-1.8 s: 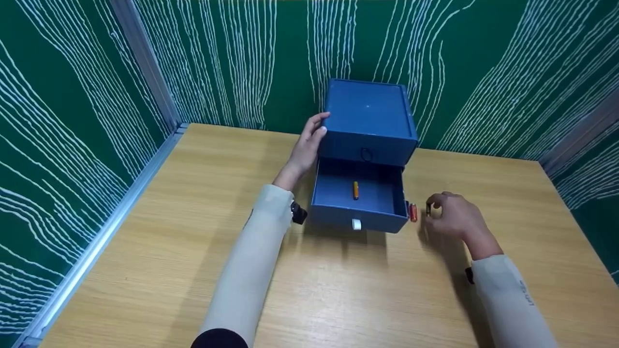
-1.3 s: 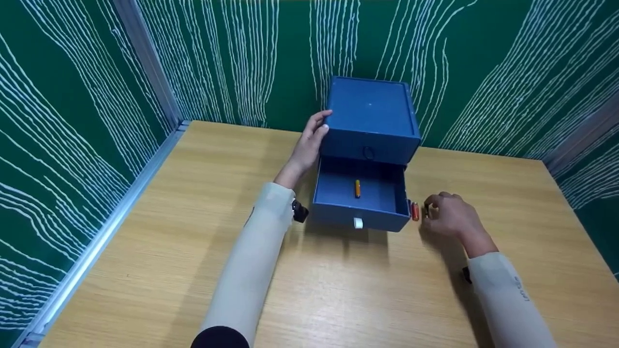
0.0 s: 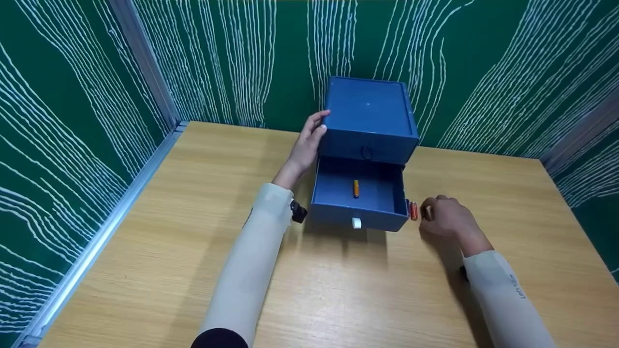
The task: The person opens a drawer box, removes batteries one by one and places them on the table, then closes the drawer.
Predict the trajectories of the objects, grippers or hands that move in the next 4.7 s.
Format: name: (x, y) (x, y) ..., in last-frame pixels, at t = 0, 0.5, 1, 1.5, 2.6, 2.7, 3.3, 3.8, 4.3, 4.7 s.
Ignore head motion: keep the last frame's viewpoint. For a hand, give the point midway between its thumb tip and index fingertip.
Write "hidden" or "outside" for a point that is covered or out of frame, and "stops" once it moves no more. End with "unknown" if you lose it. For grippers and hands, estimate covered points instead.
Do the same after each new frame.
right hand: (435, 214) (438, 201) (435, 189) (430, 180) (397, 179) (394, 180) (378, 183) (371, 186) stops

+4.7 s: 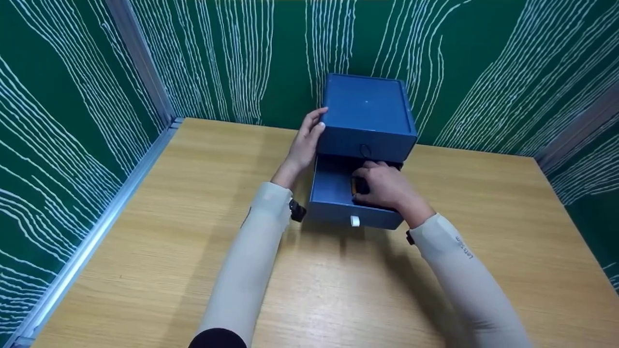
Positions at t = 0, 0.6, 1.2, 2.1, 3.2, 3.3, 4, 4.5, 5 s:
orange battery: (353, 187) (353, 186) (354, 186) (355, 186) (375, 175) (378, 175) (398, 175) (404, 180) (408, 188)
right hand: (366, 184) (367, 184) (368, 185) (367, 184) (387, 174) (391, 174) (409, 173) (416, 179) (420, 187)

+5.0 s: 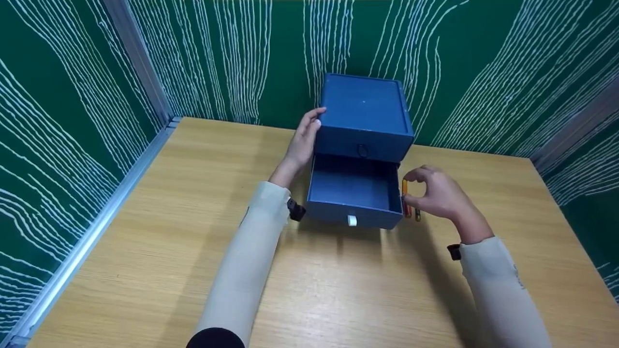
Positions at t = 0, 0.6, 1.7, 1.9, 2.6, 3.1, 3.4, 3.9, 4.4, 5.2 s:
right hand: (416, 187) (410, 194) (411, 199) (410, 199) (405, 201) (403, 202) (403, 202) (406, 194) (424, 185) (414, 200)

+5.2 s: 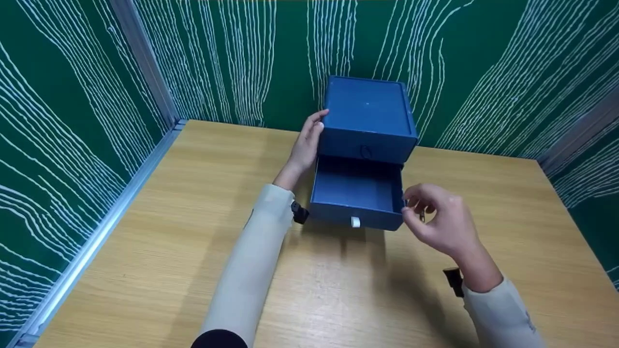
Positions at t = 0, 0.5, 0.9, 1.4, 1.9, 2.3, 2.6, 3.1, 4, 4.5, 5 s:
blue drawer with white handle: (358, 195) (358, 195) (358, 195) (358, 195) (358, 195) (358, 194) (359, 191) (360, 188) (360, 183) (360, 179) (360, 172)
right hand: (417, 202) (396, 212) (382, 226) (369, 230) (364, 229) (363, 226) (364, 222) (370, 214) (369, 202) (370, 194) (369, 183)

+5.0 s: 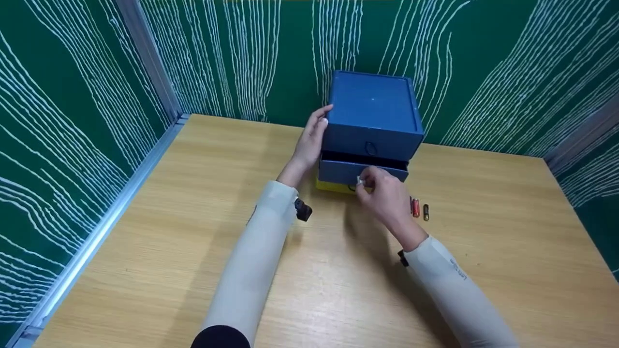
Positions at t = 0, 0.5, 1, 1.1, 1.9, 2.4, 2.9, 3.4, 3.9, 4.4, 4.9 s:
right hand: (373, 181) (372, 173) (372, 170) (373, 171) (369, 192) (367, 191) (369, 193) (369, 197) (369, 199) (369, 204) (369, 213)

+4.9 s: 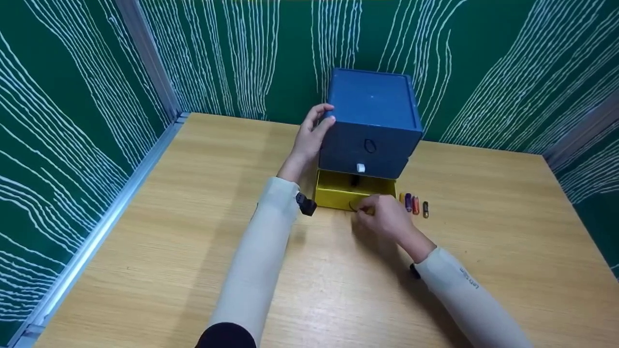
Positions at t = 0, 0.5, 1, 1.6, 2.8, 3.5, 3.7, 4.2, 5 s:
yellow drawer: (355, 192) (355, 197) (355, 200) (355, 203) stops
dark blue and black battery: (356, 181) (356, 181) (356, 181) (356, 181) (356, 181) (356, 181) (356, 181) (355, 201) (361, 198)
right hand: (369, 210) (369, 219) (368, 228) (368, 234) (373, 217) (371, 198) stops

